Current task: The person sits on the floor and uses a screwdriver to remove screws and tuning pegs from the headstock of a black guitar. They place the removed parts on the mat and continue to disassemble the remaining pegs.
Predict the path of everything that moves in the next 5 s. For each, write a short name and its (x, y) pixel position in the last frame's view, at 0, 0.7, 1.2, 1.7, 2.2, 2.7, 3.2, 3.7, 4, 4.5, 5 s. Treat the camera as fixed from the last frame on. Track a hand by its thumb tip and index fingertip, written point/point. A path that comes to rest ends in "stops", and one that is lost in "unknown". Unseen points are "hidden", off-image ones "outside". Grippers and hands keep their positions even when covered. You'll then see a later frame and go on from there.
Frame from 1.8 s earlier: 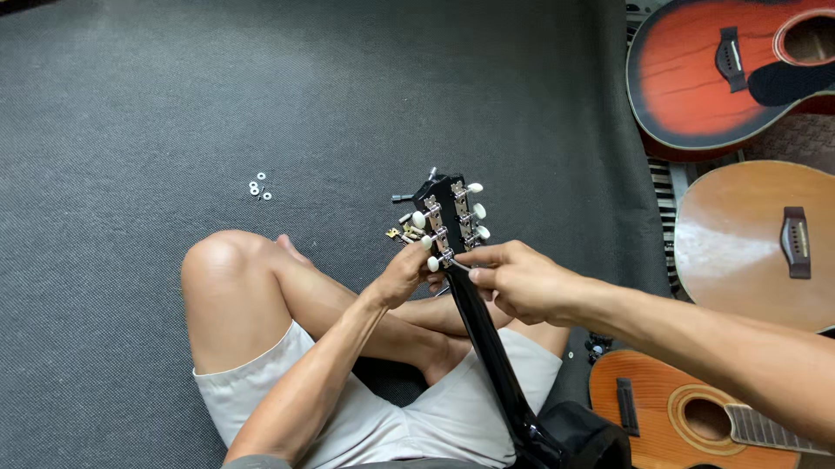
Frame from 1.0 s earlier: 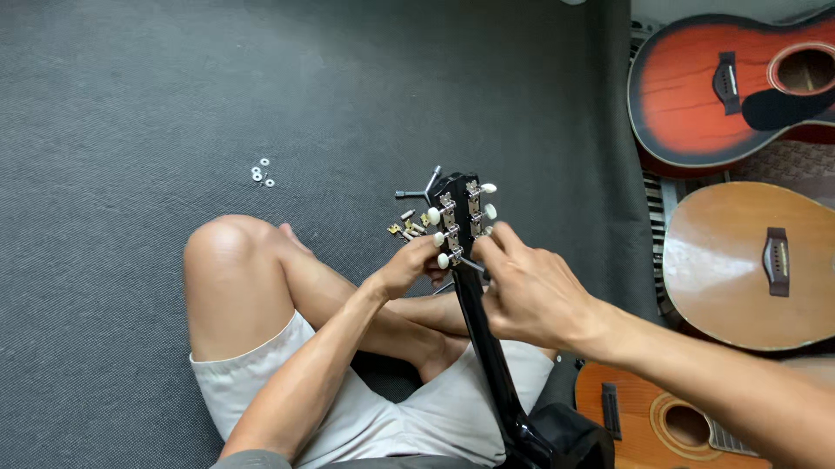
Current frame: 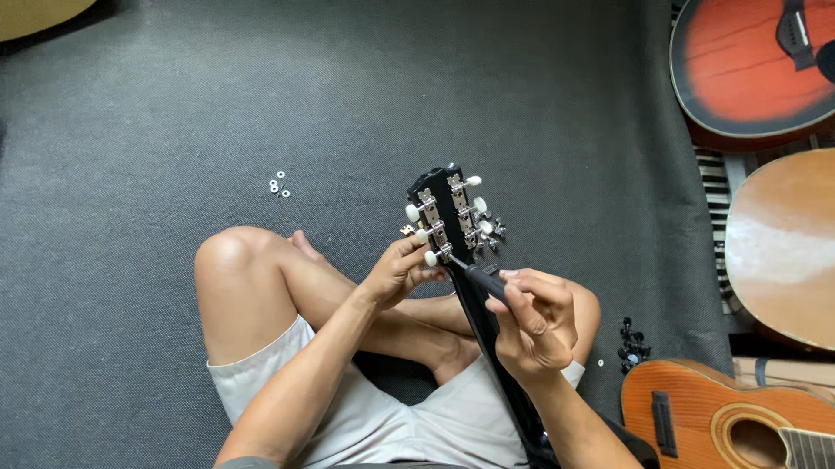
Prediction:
right hand: (491, 294)/(504, 288) (500, 302)/(522, 302) (502, 301)/(518, 300) (507, 302)/(522, 297) (499, 303)/(520, 302) (505, 293)/(525, 286) (502, 297)/(520, 292) (495, 304)/(513, 300) (498, 302)/(515, 295) stops

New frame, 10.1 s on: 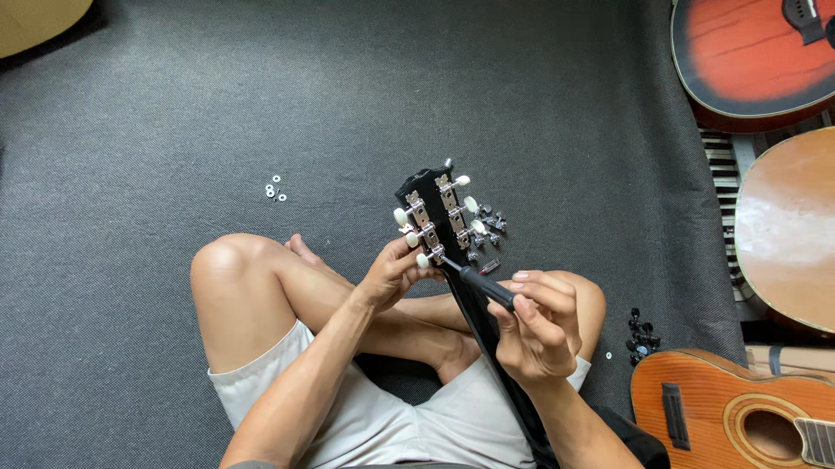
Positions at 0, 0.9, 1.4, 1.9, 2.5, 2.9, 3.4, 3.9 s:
black-handled screwdriver: (480, 284) (481, 281) (483, 284) (495, 275) (541, 233) (529, 252) (553, 258) (525, 250)
silver tuning post: hidden hidden hidden hidden hidden hidden (344, 216) (330, 198)
left hand: (428, 246)/(438, 247) (426, 247)/(438, 243) (424, 244)/(437, 244) (421, 244)/(435, 247) (396, 221)/(394, 219) (361, 239)/(360, 240) (332, 214)/(334, 211) (320, 212)/(306, 193)
right hand: (492, 305)/(514, 299) (496, 304)/(513, 301) (502, 305)/(503, 306) (516, 294)/(528, 292) (521, 230)/(525, 214) (471, 256)/(469, 246) (494, 253)/(492, 246) (519, 261)/(517, 252)

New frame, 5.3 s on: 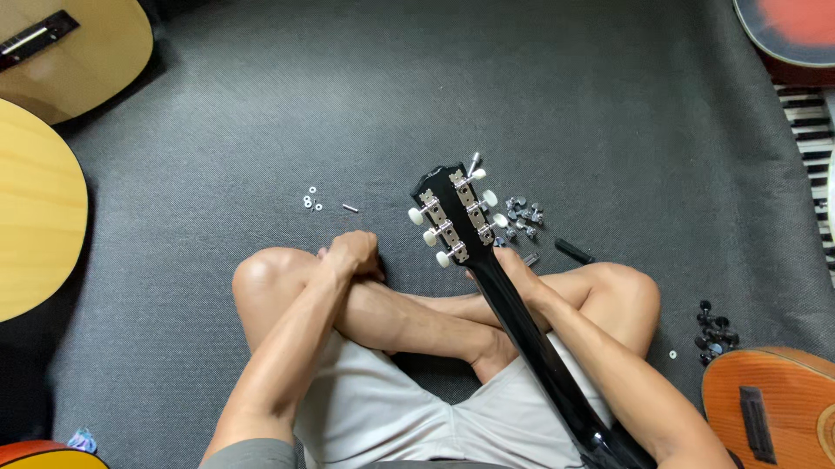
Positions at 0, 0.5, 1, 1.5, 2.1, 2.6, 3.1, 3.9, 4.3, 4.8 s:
small tuner gear: hidden hidden (509, 283) (492, 302) (498, 307) (498, 298) (488, 295) (457, 301) hidden hidden
left hand: (377, 275)/(366, 260) (389, 265)/(376, 261) (456, 319)/(459, 308) (481, 305)/(487, 295) (485, 317)/(495, 303) (490, 307)/(495, 289) (487, 307)/(484, 280) (456, 308)/(455, 301) (341, 186)/(340, 189) (335, 192)/(333, 190)
right hand: (462, 275)/(470, 273) (492, 250)/(491, 241) (513, 294)/(515, 277) (491, 316)/(495, 305) (499, 321)/(506, 309) (502, 308)/(503, 295) (499, 300)/(499, 289) (486, 311)/(476, 296) (548, 260)/(538, 250) (550, 242)/(542, 233)

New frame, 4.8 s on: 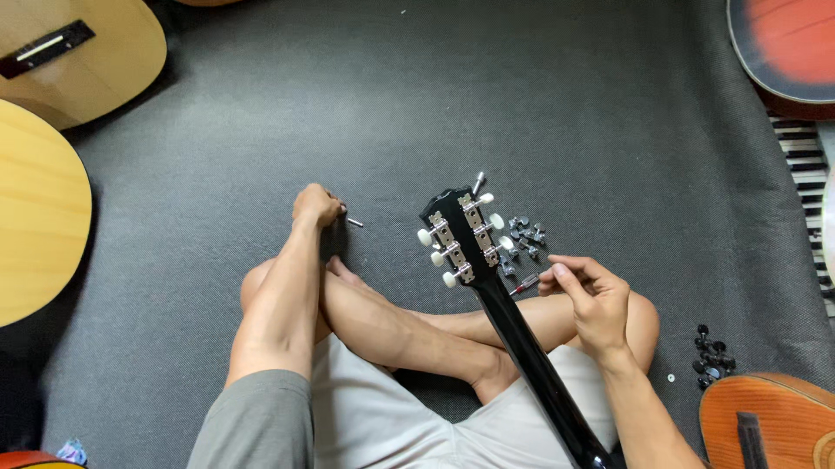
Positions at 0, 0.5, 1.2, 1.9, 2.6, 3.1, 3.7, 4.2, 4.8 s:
black-handled screwdriver: (582, 273) (582, 273) (600, 246) (493, 289) (473, 290) (466, 289) (466, 287) (457, 282) (421, 275)
black guitar: (517, 337) (517, 337) (521, 343) (515, 332) (512, 333) (511, 331) (511, 332) (510, 331) (498, 325)
left hand: (344, 208)/(342, 206) (345, 179)/(348, 178) (453, 268)/(451, 250) (453, 262)/(455, 242) (457, 262)/(457, 241) (453, 262)/(453, 242) (453, 265)/(455, 251) (455, 264)/(460, 254) (455, 261)/(459, 262)
right hand: (558, 268)/(550, 258) (567, 243)/(568, 237) (608, 238)/(622, 214) (509, 291)/(534, 283) (488, 298)/(508, 284) (481, 305)/(499, 297) (488, 295)/(499, 288) (486, 274)/(489, 273) (530, 262)/(503, 306)

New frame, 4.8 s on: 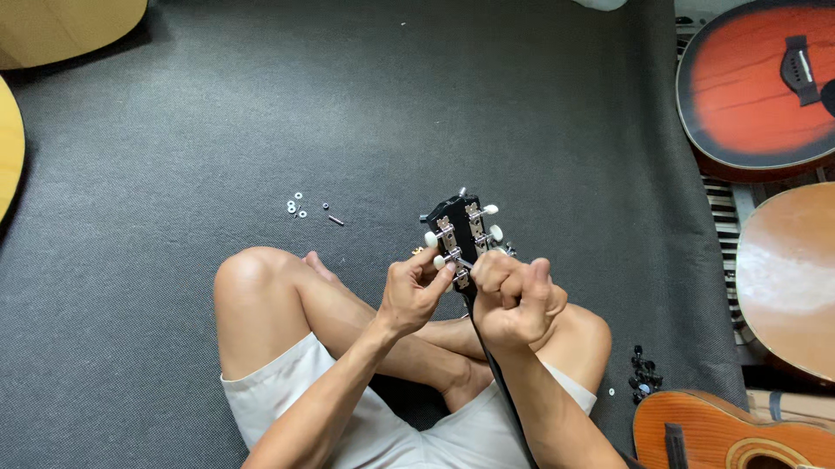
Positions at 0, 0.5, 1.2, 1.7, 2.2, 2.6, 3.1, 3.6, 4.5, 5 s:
black-handled screwdriver: (471, 267) (468, 267) (492, 286) (496, 287) (495, 292) (505, 295) (518, 295) (515, 301) (509, 298) (510, 292)
black guitar: (480, 334) (486, 334) (491, 341) stops
left hand: (447, 267)/(451, 269) (446, 268)/(451, 267) (447, 267)/(453, 260) (453, 269)/(455, 266) (452, 270)/(451, 249) (423, 259)/(436, 250) (438, 263)/(453, 248) (436, 258)/(433, 263) (435, 262)/(448, 251) (438, 264)/(450, 252)
right hand: (546, 269)/(511, 310) (515, 272)/(506, 315) (480, 283)/(477, 274) (480, 287)/(491, 275) (493, 303)/(526, 305) (512, 306)/(532, 307) (532, 313)/(543, 311) (520, 323)/(543, 325) (510, 314)/(531, 315) (519, 309)/(536, 309)

